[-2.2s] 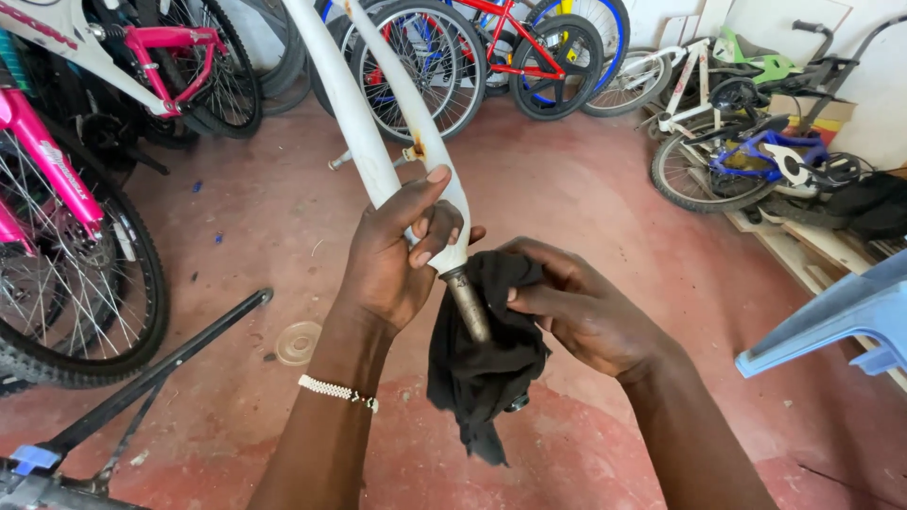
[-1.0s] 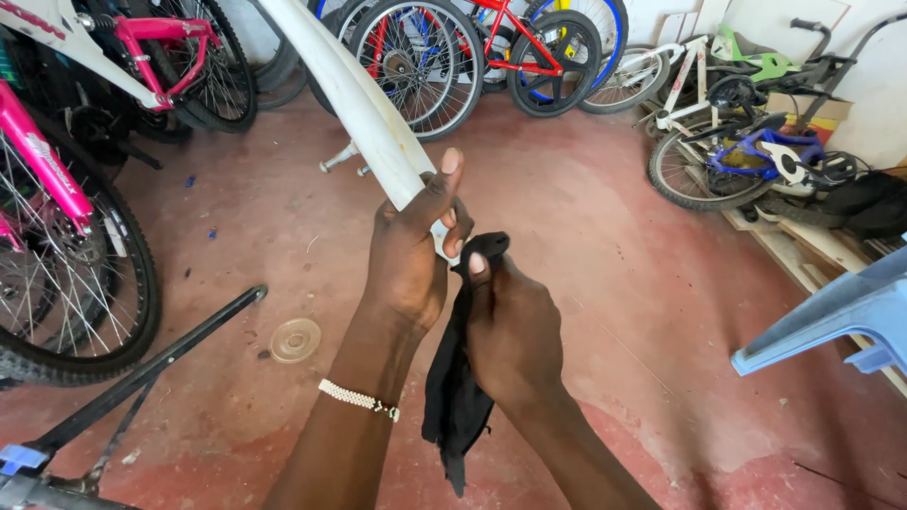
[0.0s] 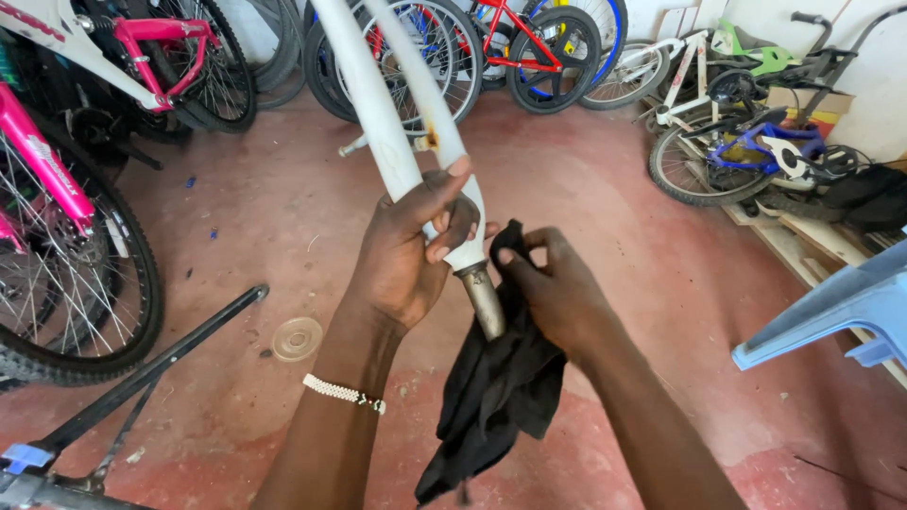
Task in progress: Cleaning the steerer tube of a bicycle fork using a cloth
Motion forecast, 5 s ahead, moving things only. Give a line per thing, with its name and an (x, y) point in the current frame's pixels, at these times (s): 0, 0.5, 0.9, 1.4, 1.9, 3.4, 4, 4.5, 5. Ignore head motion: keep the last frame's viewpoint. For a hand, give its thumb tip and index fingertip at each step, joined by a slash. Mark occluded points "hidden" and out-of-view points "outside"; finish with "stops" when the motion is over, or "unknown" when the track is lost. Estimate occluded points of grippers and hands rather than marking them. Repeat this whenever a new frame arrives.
white bicycle fork: (414, 177) (397, 177) (400, 178) (399, 179) (387, 180) (409, 185) (423, 188) (442, 203) (411, 209)
black cloth: (499, 375) (487, 349) (459, 360) (501, 359) (505, 349) (466, 344) (451, 403) (465, 356) (461, 406)
left hand: (460, 170)/(435, 233) (440, 161)/(442, 204) (439, 155)/(448, 210) (442, 155)/(440, 213) (426, 149)/(426, 209) (452, 161)/(455, 221) (474, 183)/(442, 241) (505, 206)/(478, 256) (455, 199)/(425, 259)
right hand: (499, 254)/(512, 251) (457, 305)/(472, 257) (471, 248)/(480, 286) (502, 263)/(535, 233) (497, 302)/(479, 270) (442, 283)/(468, 300) (445, 300)/(450, 315) (462, 312)/(460, 336) (476, 305)/(462, 310)

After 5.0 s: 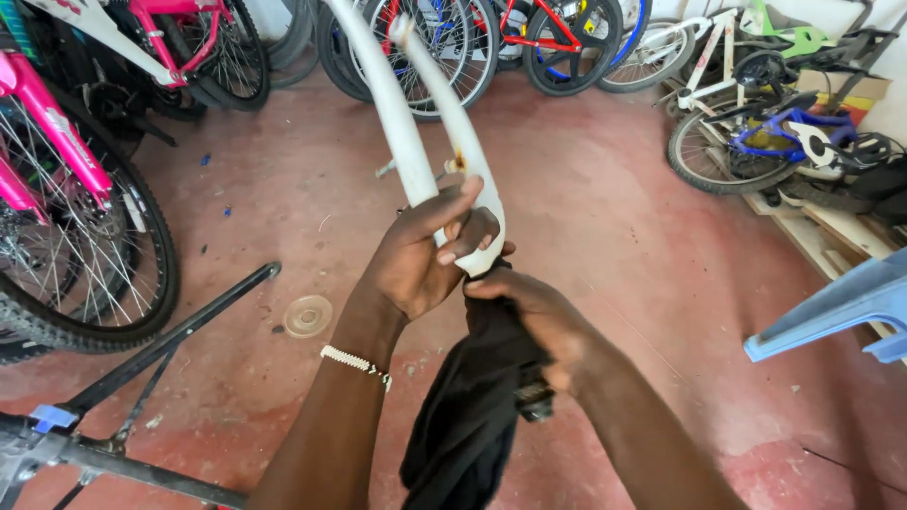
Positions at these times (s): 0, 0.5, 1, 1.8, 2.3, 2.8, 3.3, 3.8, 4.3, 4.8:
white bicycle fork: (425, 187) (478, 185) (446, 196) (427, 175) (398, 168) (416, 173) (409, 171) (404, 178) (424, 186) (414, 177)
black cloth: (471, 390) (482, 373) (485, 387) (520, 293) (520, 290) (550, 337) (473, 360) (452, 339) (464, 365) (447, 364)
left hand: (470, 177)/(438, 239) (540, 178)/(518, 241) (499, 203)/(469, 242) (485, 148)/(464, 220) (456, 154)/(424, 222) (480, 170)/(447, 227) (464, 162)/(432, 225) (454, 161)/(411, 236) (485, 192)/(429, 247) (472, 179)/(420, 236)
right hand: (488, 290)/(473, 294) (494, 289)/(506, 313) (501, 293)/(493, 303) (535, 217)/(536, 274) (581, 228)/(559, 225) (553, 312)/(554, 312) (507, 280)/(504, 271) (509, 274)/(495, 278) (489, 296)/(495, 308) (505, 272)/(508, 296)

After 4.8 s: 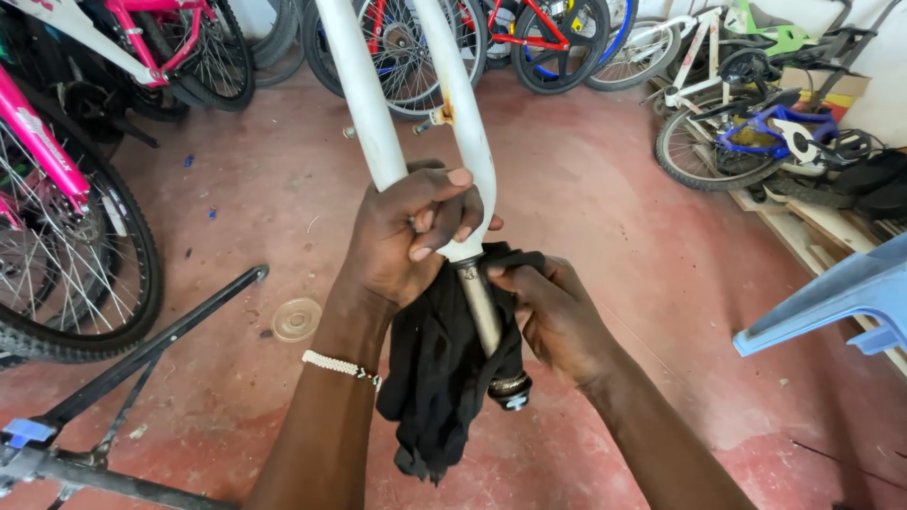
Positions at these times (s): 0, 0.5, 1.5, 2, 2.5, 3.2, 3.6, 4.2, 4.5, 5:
white bicycle fork: (404, 173) (415, 176) (402, 174) (422, 176) (412, 178) (430, 177) (405, 175) (440, 208) (430, 192) (356, 183)
black cloth: (439, 361) (468, 342) (457, 342) (492, 349) (464, 386) (467, 368) (531, 284) (530, 267) (528, 254) (518, 275)
left hand: (462, 174)/(411, 232) (477, 174)/(448, 230) (468, 167)/(436, 220) (488, 144)/(477, 211) (469, 176)/(440, 233) (487, 166)/(468, 230) (469, 164)/(446, 220) (500, 228)/(490, 228) (492, 204)/(483, 201) (419, 180)/(420, 176)
right hand: (497, 268)/(500, 293) (514, 267)/(506, 299) (466, 286)/(467, 272) (485, 301)/(499, 271) (477, 269)/(464, 287) (486, 262)/(482, 290) (604, 203)/(577, 240) (638, 181)/(566, 196) (623, 237)/(567, 242) (535, 288)/(527, 268)

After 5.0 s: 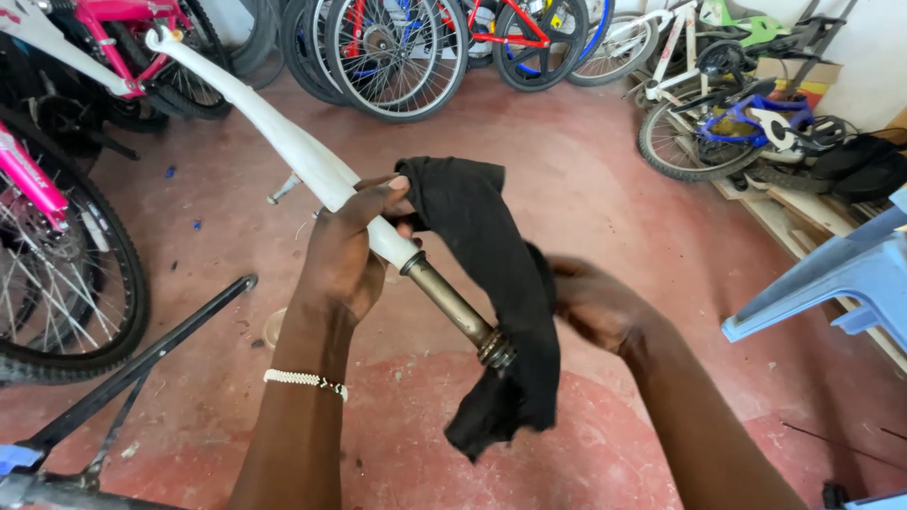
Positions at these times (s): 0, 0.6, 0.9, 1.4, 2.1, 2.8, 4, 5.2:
white bicycle fork: (340, 191) (371, 195) (385, 187) (361, 191) (418, 190) (420, 191) (412, 194) (399, 192)
black cloth: (507, 276) (552, 251) (545, 347) (443, 282) (479, 334) (522, 326) (475, 329) (491, 358)
left hand: (403, 186)/(405, 182) (431, 185)/(428, 197) (430, 166)/(447, 204) (410, 163)/(424, 208) (467, 168)/(481, 223) (490, 177)/(479, 242) (490, 171)/(460, 251) (471, 180)/(436, 225)
right hand: (525, 288)/(517, 269) (582, 238)/(563, 250) (451, 291)/(464, 251) (443, 314)/(437, 268) (494, 248)/(499, 257) (493, 254)/(493, 246) (450, 284)/(453, 271) (478, 265)/(474, 251)

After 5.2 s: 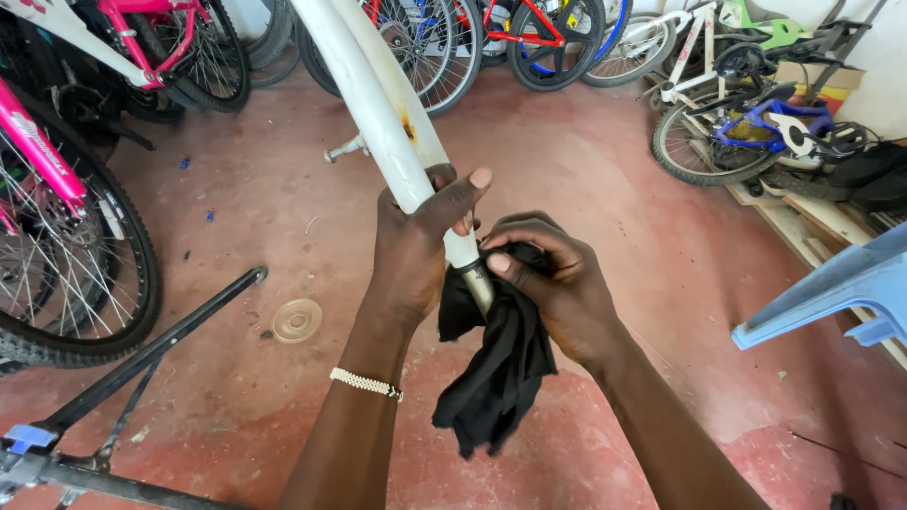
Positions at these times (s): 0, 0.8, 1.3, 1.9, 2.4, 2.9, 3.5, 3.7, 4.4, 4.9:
white bicycle fork: (414, 184) (414, 198) (419, 197) (402, 201) (368, 210) (394, 205) (416, 215) (420, 218) (491, 329) (451, 330)
black cloth: (500, 354) (460, 390) (485, 377) (480, 376) (541, 284) (658, 262) (493, 321) (504, 320) (505, 345) (485, 358)
left hand: (486, 174)/(449, 219) (484, 207)/(442, 245) (474, 197)/(458, 222) (466, 194)/(443, 223) (401, 162)/(432, 208) (465, 214)/(447, 161) (485, 208)/(477, 207) (504, 220)/(494, 212) (530, 255)/(516, 286) (475, 235)/(479, 240)
right hand: (490, 261)/(486, 246) (460, 295)/(447, 277) (461, 306)/(476, 290) (477, 284)/(478, 292) (578, 206)/(565, 205) (808, 196)/(769, 193) (497, 234)/(512, 209) (497, 225)/(515, 241) (515, 234)/(516, 252) (469, 251)/(467, 257)

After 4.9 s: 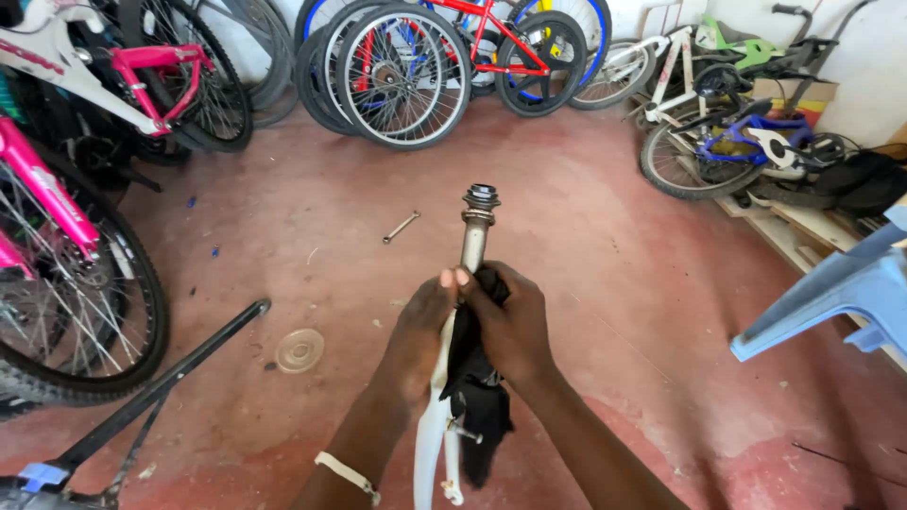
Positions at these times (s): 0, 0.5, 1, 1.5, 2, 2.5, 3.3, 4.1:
white bicycle fork: (445, 354) (448, 358) (449, 349) (450, 373) (467, 333) (464, 333) (463, 347) (449, 348)
black cloth: (479, 380) (493, 343) (485, 341) (482, 364) (489, 348) (497, 352) (498, 363) (492, 359)
left hand: (461, 263)/(470, 266) (462, 294)/(454, 284) (453, 277)/(461, 269) (446, 282)/(466, 273) (468, 282)/(473, 254) (476, 283)/(473, 260) (469, 288)/(473, 267) (459, 278)/(465, 264)
right hand: (459, 277)/(458, 282) (490, 260)/(502, 265) (453, 290)/(459, 263) (452, 296)/(493, 304) (455, 272)/(473, 269) (472, 266)/(493, 284) (465, 283)/(488, 285) (463, 270)/(476, 267)

